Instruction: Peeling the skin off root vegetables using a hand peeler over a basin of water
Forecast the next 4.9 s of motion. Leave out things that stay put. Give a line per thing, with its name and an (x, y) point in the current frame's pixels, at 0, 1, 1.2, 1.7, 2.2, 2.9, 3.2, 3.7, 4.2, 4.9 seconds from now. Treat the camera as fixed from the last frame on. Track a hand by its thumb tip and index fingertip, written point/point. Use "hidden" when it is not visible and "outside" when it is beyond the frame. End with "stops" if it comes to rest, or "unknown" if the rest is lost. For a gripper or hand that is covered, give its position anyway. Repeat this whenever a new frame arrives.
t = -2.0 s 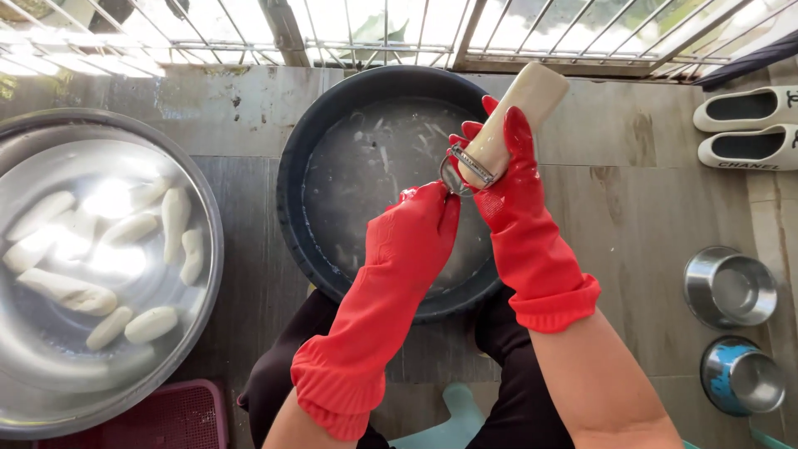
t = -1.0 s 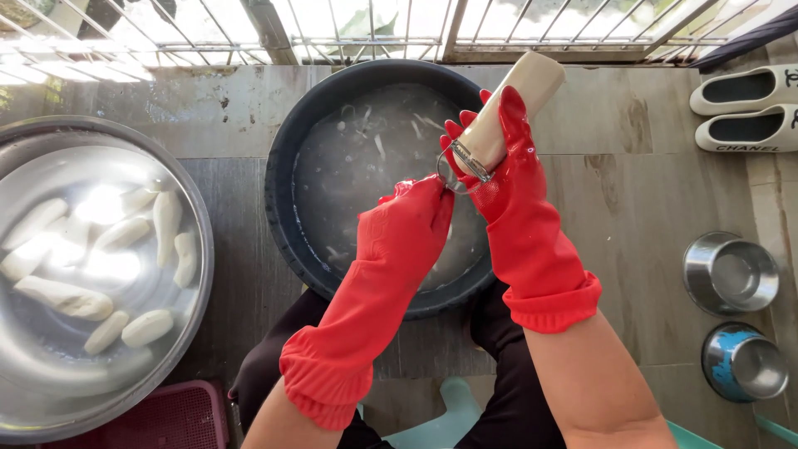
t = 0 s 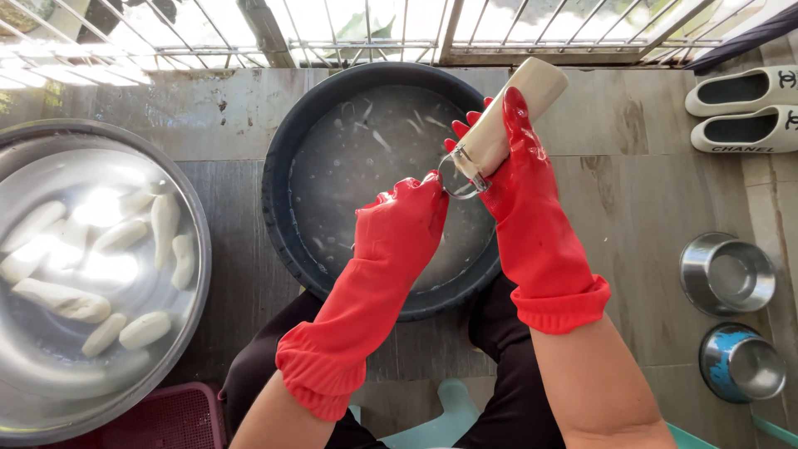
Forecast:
white root vegetable: (510, 118) (517, 118) (479, 130) (480, 143) (466, 158) (455, 160) (487, 150) (488, 150) (478, 146) (486, 140)
metal hand peeler: (458, 177) (413, 192) (404, 150) (437, 164) (427, 149) (421, 151) (402, 188) (441, 184) (448, 163) (443, 163)
left hand: (434, 198)/(428, 207) (415, 202)/(408, 213) (430, 170)/(425, 183) (455, 197)/(435, 180) (426, 176)/(424, 170) (415, 182)/(413, 191) (388, 204)/(385, 223) (422, 205)/(435, 214) (437, 192)/(430, 196) (436, 191)/(429, 199)
right hand: (531, 138)/(493, 105) (535, 122)/(500, 98) (511, 117)/(464, 99) (511, 129)/(471, 108) (489, 132)/(449, 119) (465, 156)/(458, 122) (519, 131)/(478, 116) (518, 129)/(474, 120) (502, 124)/(467, 111) (520, 125)/(484, 114)

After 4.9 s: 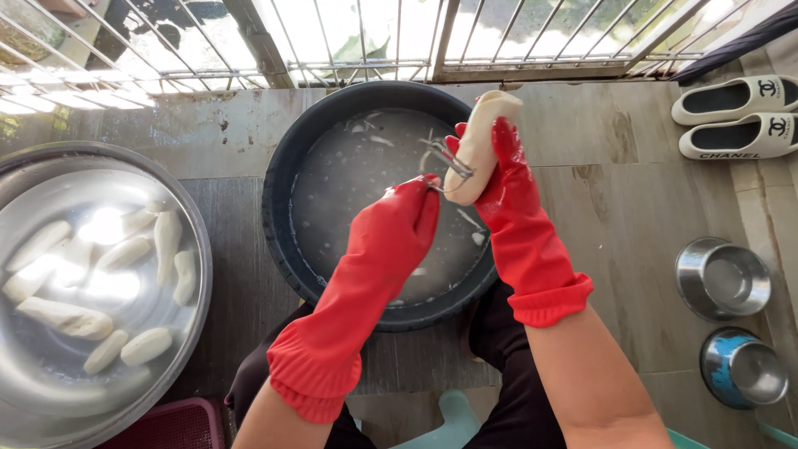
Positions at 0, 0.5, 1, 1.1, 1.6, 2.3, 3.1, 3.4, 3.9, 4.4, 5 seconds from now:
white root vegetable: (479, 147) (481, 154) (482, 157) (488, 153) (485, 158) (515, 147) (505, 147) (493, 147) (475, 180) (486, 180) (498, 178)
metal hand peeler: (439, 170) (432, 199) (454, 188) (453, 191) (461, 193) (436, 208) (444, 176) (457, 181) (429, 167) (457, 202) (435, 184)
left hand: (432, 196)/(427, 204) (428, 212)/(416, 223) (446, 210)/(436, 220) (441, 216)/(434, 222) (447, 211)/(440, 223) (431, 226)/(420, 236) (465, 204)/(448, 196) (445, 206)/(445, 172) (423, 198)/(427, 200) (440, 220)/(439, 212) (462, 207)/(453, 207)
right hand: (510, 132)/(477, 124) (517, 130)/(489, 124) (506, 144)/(482, 133) (513, 135)/(487, 129) (507, 130)/(476, 129) (548, 124)/(502, 108) (546, 134)/(491, 108) (518, 130)/(496, 92) (515, 124)/(501, 104) (532, 128)/(527, 100) (569, 149)/(533, 115)

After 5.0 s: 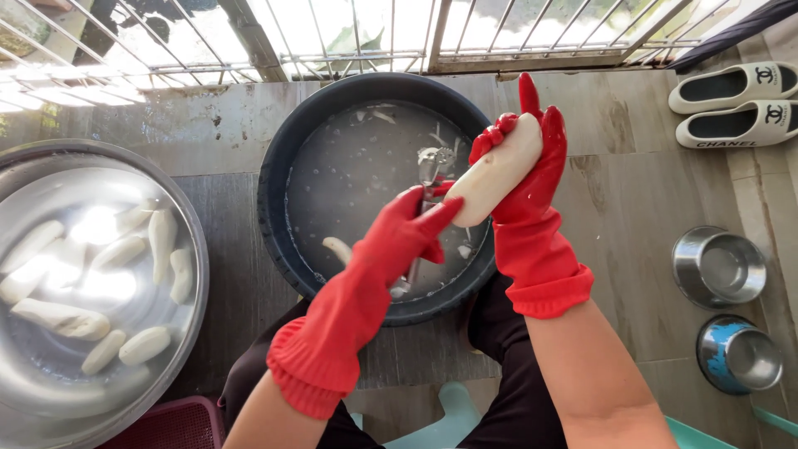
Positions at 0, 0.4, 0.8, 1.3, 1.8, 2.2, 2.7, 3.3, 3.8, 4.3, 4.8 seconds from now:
white root vegetable: (494, 170) (478, 162) (486, 163) (481, 162) (484, 164) (493, 161) (487, 163) (489, 156) (482, 160) (470, 165) (448, 187)
metal hand peeler: (430, 177) (445, 183) (427, 159) (444, 184) (433, 181) (442, 189) (440, 185) (438, 180) (429, 178) (432, 182) (388, 150)
left hand: (458, 200)/(449, 200) (466, 213)/(440, 186) (434, 188)/(431, 189) (446, 204)/(431, 213) (428, 201)/(424, 195) (435, 210)/(430, 199) (426, 215)/(429, 203) (438, 205)/(447, 196) (418, 203)/(420, 192) (424, 204)/(421, 198) (383, 173)/(396, 171)
right hand: (565, 139)/(528, 105) (529, 138)/(472, 127) (496, 142)/(463, 134) (499, 139)/(465, 132) (505, 148)/(471, 141) (511, 139)/(478, 134) (520, 155)/(490, 151) (512, 162)/(482, 157) (503, 139)/(475, 135) (486, 142)/(459, 138) (471, 168)/(441, 182)

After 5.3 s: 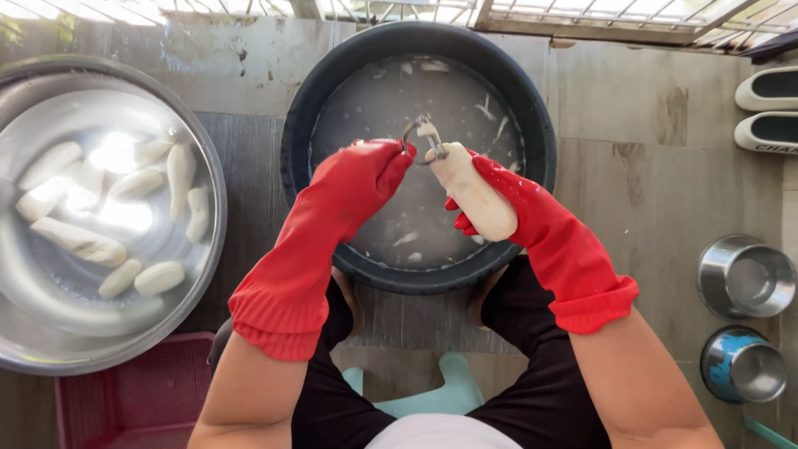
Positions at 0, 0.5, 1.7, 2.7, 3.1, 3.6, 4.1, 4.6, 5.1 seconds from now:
white root vegetable: (474, 191) (463, 205) (464, 215) (449, 194) (434, 213) (441, 202) (448, 194) (444, 183) (463, 187)
metal hand peeler: (419, 141) (455, 208) (412, 190) (416, 180) (435, 220) (436, 206) (427, 185) (398, 137) (421, 159)
left hand: (404, 155)/(402, 160) (448, 187)/(418, 207) (398, 160)/(374, 179) (402, 147)/(378, 171) (425, 182)/(408, 197) (414, 174)/(402, 187) (409, 160)/(393, 174) (382, 121)/(383, 154) (402, 131)/(401, 170)
right hand: (495, 172)/(460, 189) (484, 187)/(451, 198) (484, 183)/(448, 214) (449, 251)/(442, 172) (444, 270)/(432, 201) (442, 254)/(442, 181) (446, 251)/(453, 175) (441, 238)/(445, 176) (449, 225)/(461, 195)

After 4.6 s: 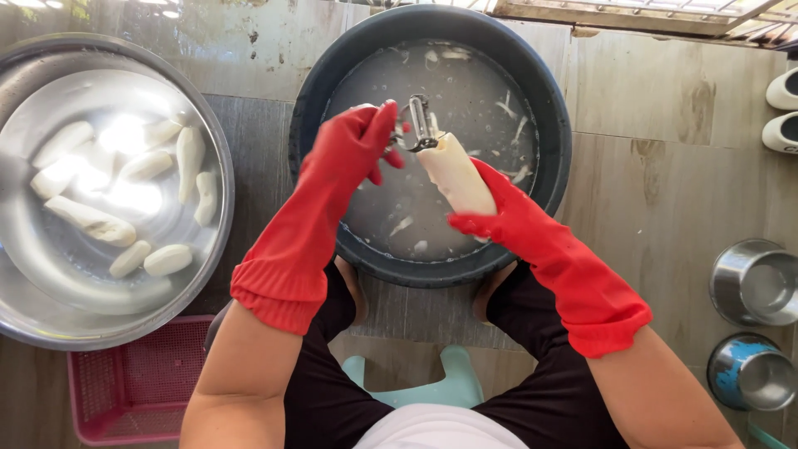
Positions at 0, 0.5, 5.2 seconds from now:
white root vegetable: (456, 176) (476, 180) (484, 190)
metal hand peeler: (411, 127) (434, 151) (459, 192)
left hand: (396, 110)/(395, 143) (416, 121)/(413, 161) (448, 150)/(420, 176)
right hand: (450, 232)/(458, 169) (460, 219)/(473, 189) (476, 184)/(511, 146)

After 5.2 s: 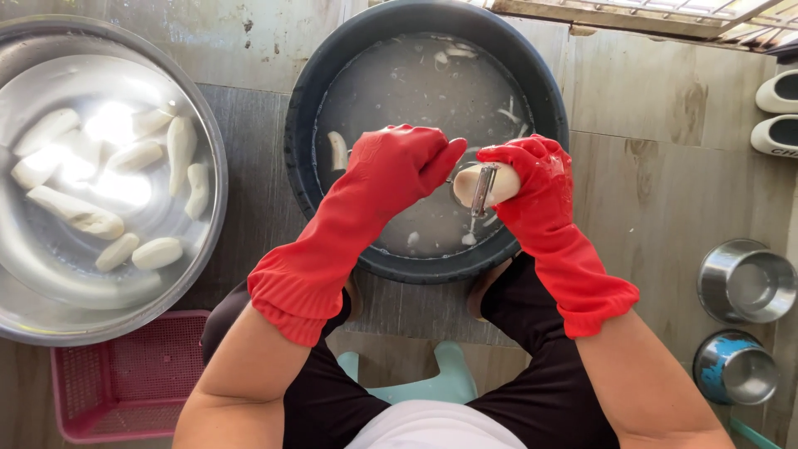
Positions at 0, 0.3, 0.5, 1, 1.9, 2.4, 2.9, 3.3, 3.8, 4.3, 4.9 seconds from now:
white root vegetable: (490, 183) (510, 169) (502, 175) (511, 170) (447, 201) (429, 200) (449, 170) (488, 172) (464, 178) (477, 182) (474, 201)
metal hand peeler: (466, 185) (429, 158) (461, 168) (440, 165) (381, 207) (393, 180) (431, 153) (464, 122) (441, 168) (404, 151) (436, 196)
left hand: (457, 141)/(427, 168) (413, 121)/(395, 151) (448, 130)/(418, 153) (423, 134)/(403, 152) (382, 214)/(377, 214) (391, 195)/(389, 191) (422, 177)/(422, 172) (440, 117)/(428, 144) (436, 122)/(402, 150) (395, 116)/(371, 137) (438, 144)/(401, 163)
right hand: (481, 178)/(519, 139) (496, 170)/(536, 133) (490, 173)/(529, 137) (491, 174)/(532, 137) (436, 216)/(456, 190) (421, 217)/(433, 194) (426, 192)/(441, 160) (458, 212)/(461, 156) (452, 217)/(455, 178) (460, 218)/(474, 160) (460, 237)/(455, 188)

